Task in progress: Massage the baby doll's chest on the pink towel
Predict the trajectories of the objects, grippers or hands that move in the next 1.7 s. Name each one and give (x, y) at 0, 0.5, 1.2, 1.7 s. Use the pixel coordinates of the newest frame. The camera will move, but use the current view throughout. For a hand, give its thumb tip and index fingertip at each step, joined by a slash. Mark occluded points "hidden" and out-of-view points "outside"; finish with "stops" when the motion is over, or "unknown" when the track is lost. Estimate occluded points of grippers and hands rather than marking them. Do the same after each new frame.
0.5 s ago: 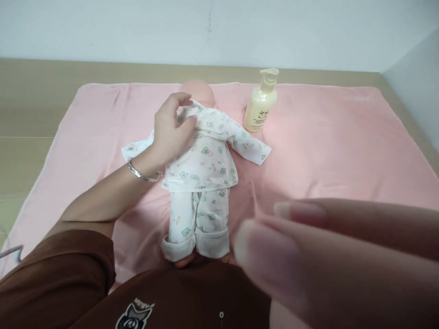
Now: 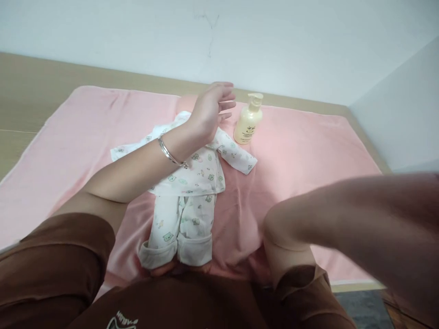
left hand: (223, 93)/(233, 89) (225, 71)/(242, 79) (191, 75)/(209, 82) (122, 96)/(153, 73)

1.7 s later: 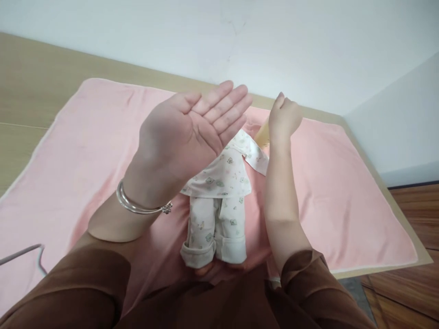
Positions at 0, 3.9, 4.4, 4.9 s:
left hand: (196, 103)/(221, 83) (235, 167)/(241, 119) (211, 130)/(215, 125) (205, 134)/(210, 125)
right hand: (287, 91)/(274, 105) (236, 145)/(233, 89) (213, 144)/(206, 130) (213, 138)/(213, 125)

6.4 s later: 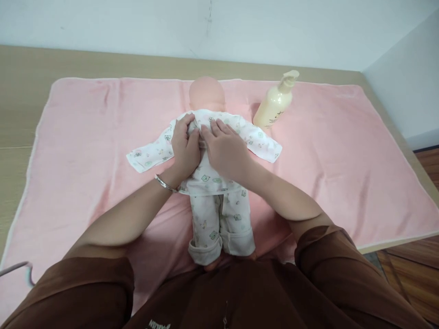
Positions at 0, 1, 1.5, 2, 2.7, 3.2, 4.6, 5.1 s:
left hand: (196, 128)/(196, 118) (205, 126)/(204, 116) (207, 132)/(204, 122) (208, 134)/(206, 123) (209, 124)/(202, 120) (209, 128)/(204, 118) (203, 126)/(196, 115) (205, 121)/(198, 115)
right hand: (209, 142)/(202, 125) (217, 129)/(220, 127) (217, 125)/(220, 125) (214, 126)/(216, 113) (213, 130)/(216, 114) (213, 131)/(216, 116) (209, 131)/(217, 113) (209, 134)/(215, 115)

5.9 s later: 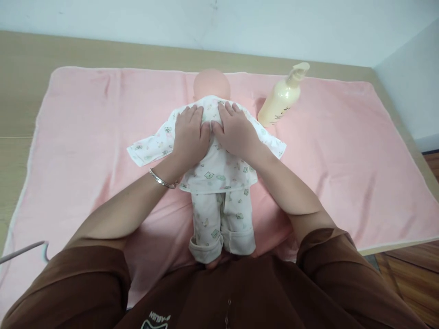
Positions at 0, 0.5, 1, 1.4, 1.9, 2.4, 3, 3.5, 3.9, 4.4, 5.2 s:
left hand: (208, 119)/(203, 109) (209, 128)/(208, 114) (213, 135)/(212, 119) (209, 128)/(202, 112) (207, 119)/(205, 113) (209, 119)/(201, 108) (211, 118)/(202, 107) (210, 119)/(203, 108) (207, 119)/(202, 109) (209, 124)/(205, 113) (209, 124)/(207, 112)
right hand: (214, 123)/(218, 106) (215, 124)/(220, 106) (221, 120)/(220, 107) (218, 128)/(215, 111) (215, 132)/(213, 115) (215, 125)/(215, 110) (214, 130)/(212, 111) (216, 122)/(214, 103) (212, 135)/(213, 115) (213, 130)/(214, 110) (218, 130)/(215, 109)

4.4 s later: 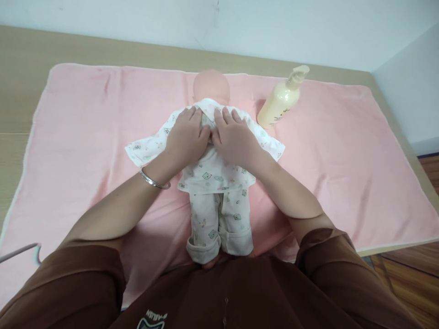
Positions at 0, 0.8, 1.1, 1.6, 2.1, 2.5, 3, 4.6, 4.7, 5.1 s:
left hand: (210, 124)/(206, 114) (210, 124)/(208, 113) (212, 131)/(215, 117) (209, 125)/(206, 110) (198, 122)/(205, 113) (197, 122)/(204, 112) (197, 122)/(205, 113) (265, 55)/(284, 50) (266, 57)/(284, 52) (266, 64)/(276, 55)
right hand: (213, 131)/(215, 111) (219, 130)/(216, 110) (222, 124)/(221, 105) (225, 119)/(220, 108) (219, 123)/(210, 100) (211, 128)/(206, 104) (211, 129)/(206, 103) (328, 42)/(317, 20) (320, 45)/(313, 25) (287, 69)/(278, 64)

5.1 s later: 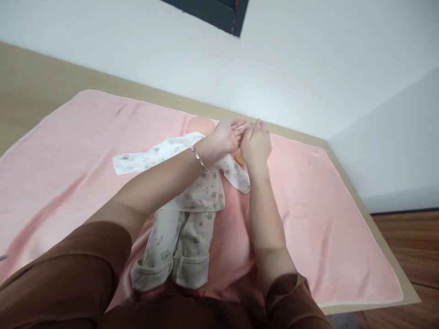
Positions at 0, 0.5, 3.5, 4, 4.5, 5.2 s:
left hand: (238, 121)/(245, 118) (169, 109)/(196, 104) unknown
right hand: (251, 127)/(248, 123) (259, 120)/(256, 124) unknown

